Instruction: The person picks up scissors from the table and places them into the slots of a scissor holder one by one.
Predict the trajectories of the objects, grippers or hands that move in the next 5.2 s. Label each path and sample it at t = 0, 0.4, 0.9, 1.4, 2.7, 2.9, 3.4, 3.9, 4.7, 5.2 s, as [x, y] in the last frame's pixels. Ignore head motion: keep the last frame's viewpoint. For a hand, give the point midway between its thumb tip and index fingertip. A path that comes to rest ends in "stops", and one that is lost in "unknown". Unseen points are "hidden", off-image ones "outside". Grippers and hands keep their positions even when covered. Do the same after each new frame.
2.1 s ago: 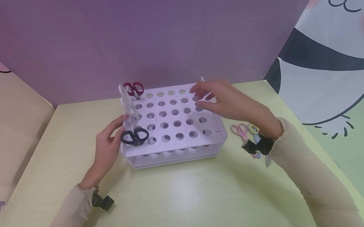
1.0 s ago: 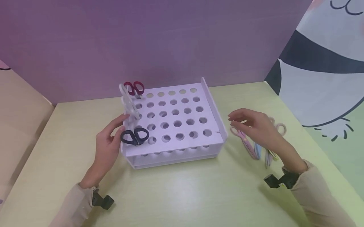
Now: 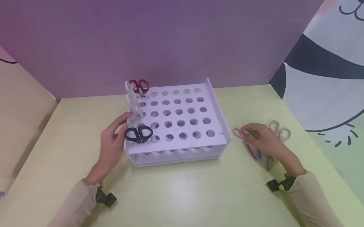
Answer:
pink scissors: [246, 141] [245, 141] [244, 142] [243, 147] [250, 139] [252, 137] [257, 133] [257, 126] [259, 111] [253, 109]
right hand: [246, 134] [247, 133] [246, 136] [246, 135] [252, 127] [254, 126] [262, 124] [265, 120] [270, 101] [265, 98]

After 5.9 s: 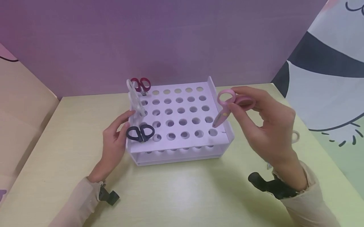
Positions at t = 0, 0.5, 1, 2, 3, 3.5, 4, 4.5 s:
pink scissors: [227, 109] [198, 111] [178, 120] [170, 134] stops
right hand: [235, 99] [204, 103] [184, 114] [176, 133] [195, 122] [215, 128] [246, 128] [266, 128]

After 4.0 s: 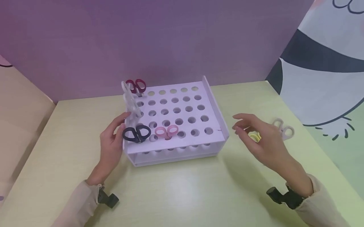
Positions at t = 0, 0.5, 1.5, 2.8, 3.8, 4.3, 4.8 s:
yellow scissors: [257, 137] [257, 137] [258, 141] [253, 134] [245, 122] hidden [224, 109]
left hand: [137, 119] [138, 119] [140, 111] unknown
right hand: [240, 125] [261, 125] [257, 139] [260, 132] [258, 129] [264, 121] [251, 115]

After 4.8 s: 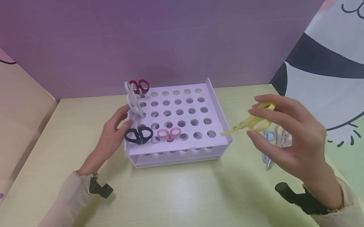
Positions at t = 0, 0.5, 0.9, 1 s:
yellow scissors: [246, 123] [229, 116] [217, 108] hidden
right hand: [257, 120] [238, 111] [223, 102] unknown

